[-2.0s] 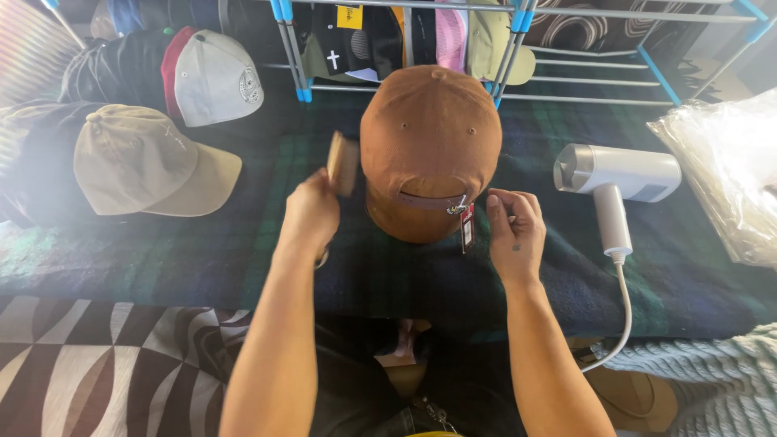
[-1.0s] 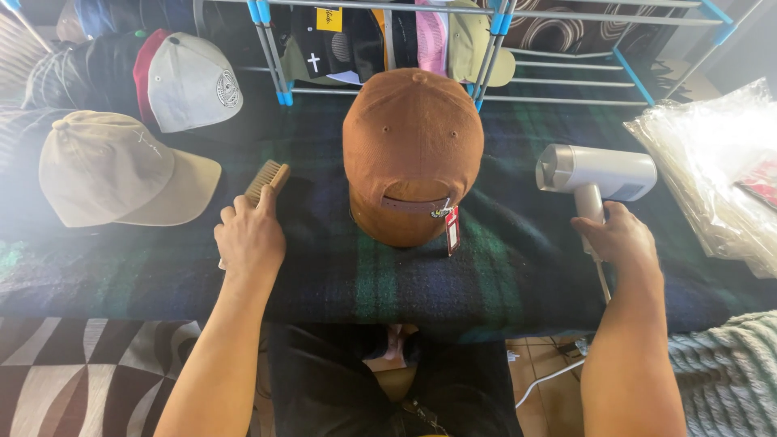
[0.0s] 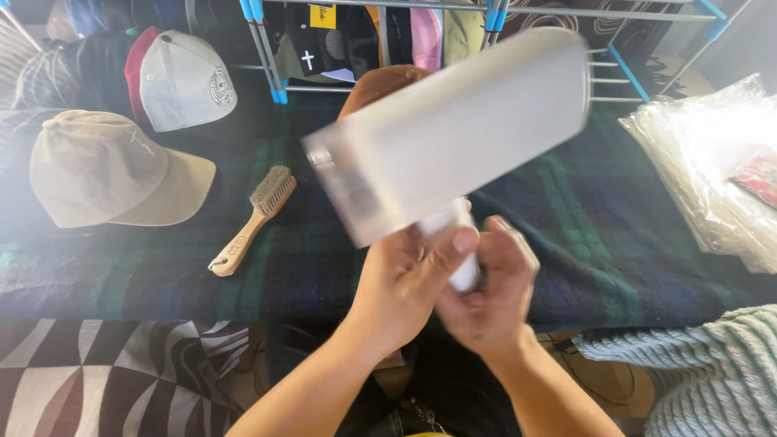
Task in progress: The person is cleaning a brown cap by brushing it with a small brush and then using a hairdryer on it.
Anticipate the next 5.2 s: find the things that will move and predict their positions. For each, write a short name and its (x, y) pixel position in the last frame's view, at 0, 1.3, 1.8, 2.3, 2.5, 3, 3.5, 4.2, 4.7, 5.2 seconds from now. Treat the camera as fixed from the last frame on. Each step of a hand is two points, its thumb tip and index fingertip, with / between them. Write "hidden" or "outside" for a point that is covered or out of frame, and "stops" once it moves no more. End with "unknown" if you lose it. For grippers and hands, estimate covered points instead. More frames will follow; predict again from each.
white corded hairdryer: (449, 146) (363, 40) (276, 59) (264, 138) (266, 150) (225, 110) (380, 55) (292, 189) (292, 211) (277, 203)
left hand: (460, 234)/(453, 197) (325, 35)/(300, 30) (266, 86)/(253, 89) (283, 170)/(281, 181) (283, 184)/(281, 192) (251, 163)/(226, 156) (334, 68)/(318, 64) (315, 224)/(259, 187) (316, 236)/(312, 240) (299, 223)/(305, 234)
right hand: (415, 266)/(452, 240) (457, 83)/(453, 77) (464, 85)/(456, 78) (464, 88)/(458, 80) (463, 88)/(457, 80) (459, 91)/(454, 80) (466, 89)/(457, 81) stops

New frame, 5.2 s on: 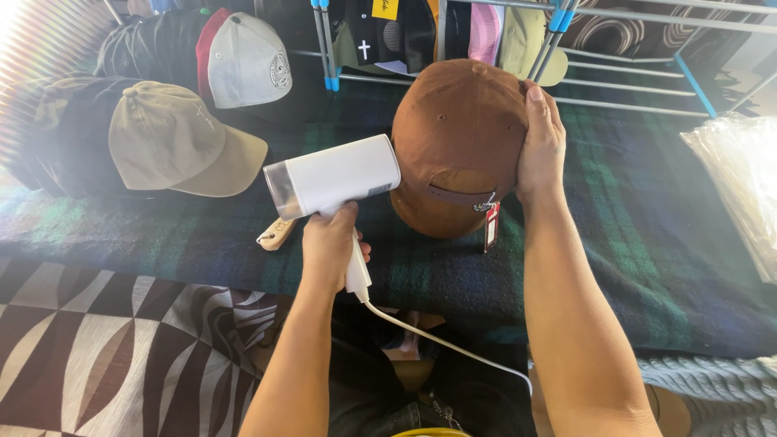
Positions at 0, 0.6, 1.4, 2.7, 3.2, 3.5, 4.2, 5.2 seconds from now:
white corded hairdryer: (334, 182) (354, 197) (370, 76) (334, 110) (323, 146) (339, 164) (324, 107) (324, 172)
left hand: (351, 204)/(353, 216) (376, 219)/(385, 247) (378, 132)/(345, 123) (346, 135)/(340, 152) (327, 171)/(322, 182) (357, 198)/(345, 209) (344, 140)/(325, 155) (330, 202)/(320, 213)

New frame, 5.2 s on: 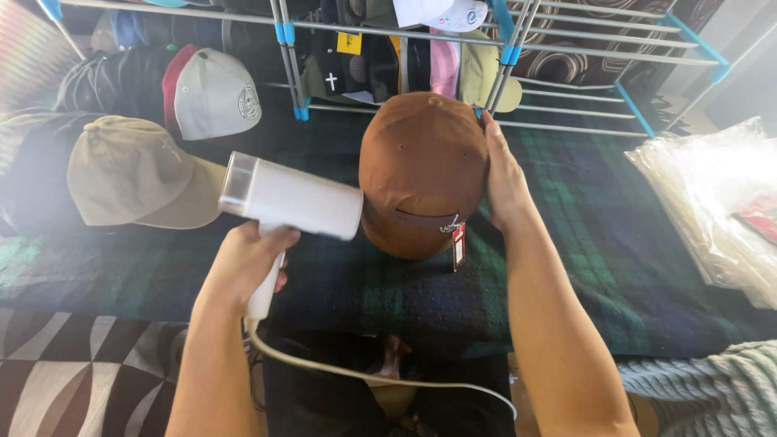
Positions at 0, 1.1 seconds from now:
white corded hairdryer: (290, 204) (472, 70)
left hand: (296, 233)/(287, 244) (397, 222)/(369, 192)
right hand: (491, 130)/(479, 118) (500, 98)/(493, 95)

